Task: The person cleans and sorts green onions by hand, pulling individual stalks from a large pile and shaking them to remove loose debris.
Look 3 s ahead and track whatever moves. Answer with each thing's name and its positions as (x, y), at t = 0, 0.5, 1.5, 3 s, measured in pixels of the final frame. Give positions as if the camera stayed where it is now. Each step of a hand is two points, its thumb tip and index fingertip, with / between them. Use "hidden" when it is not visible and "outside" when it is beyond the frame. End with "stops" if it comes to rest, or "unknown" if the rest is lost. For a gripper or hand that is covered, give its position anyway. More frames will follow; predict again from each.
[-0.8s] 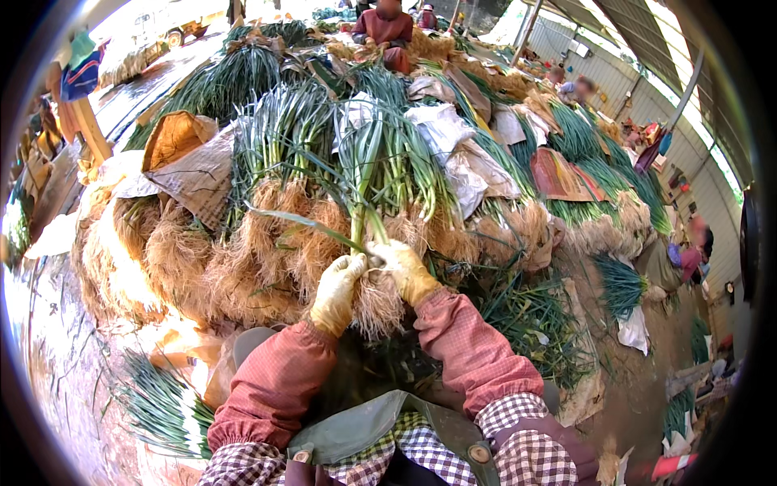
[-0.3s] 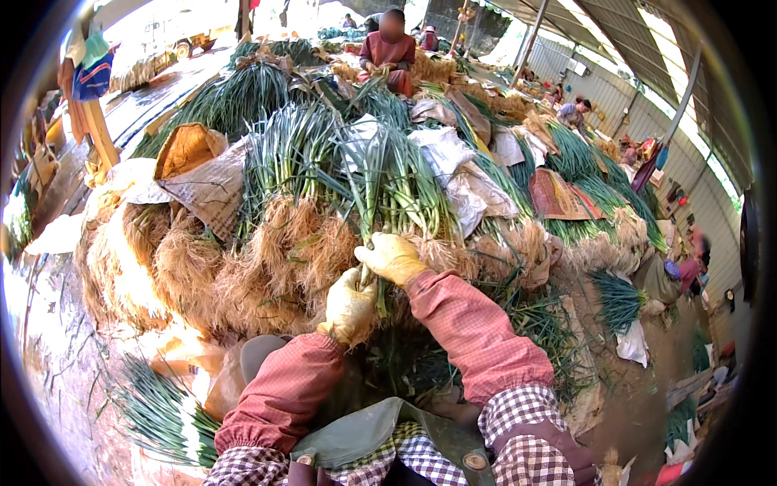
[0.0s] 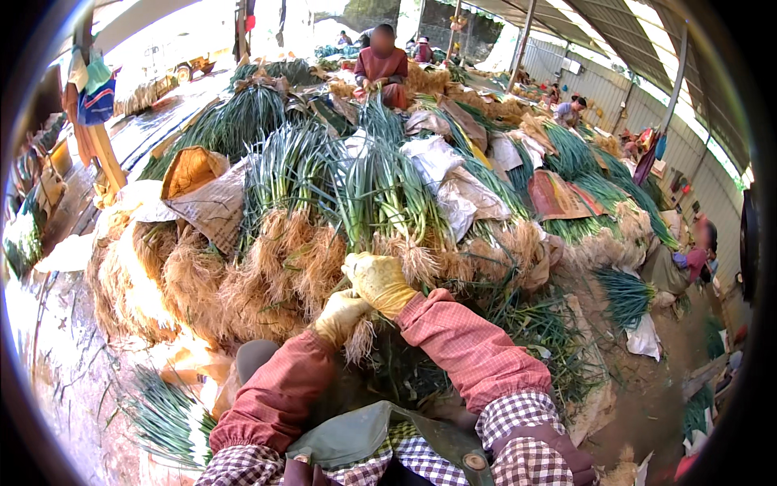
small bunch of green onions with roots: (358, 236) (347, 247) (352, 257) (358, 265)
loose green onion leaf: (458, 236) (553, 229) hidden hidden
left hand: (372, 300)/(374, 295) (350, 289)/(355, 288) (347, 296)/(360, 301) (365, 317)/(370, 320)
right hand: (342, 268)/(352, 268) (540, 233)/(524, 233) (364, 289)/(351, 293) (369, 312)/(366, 318)

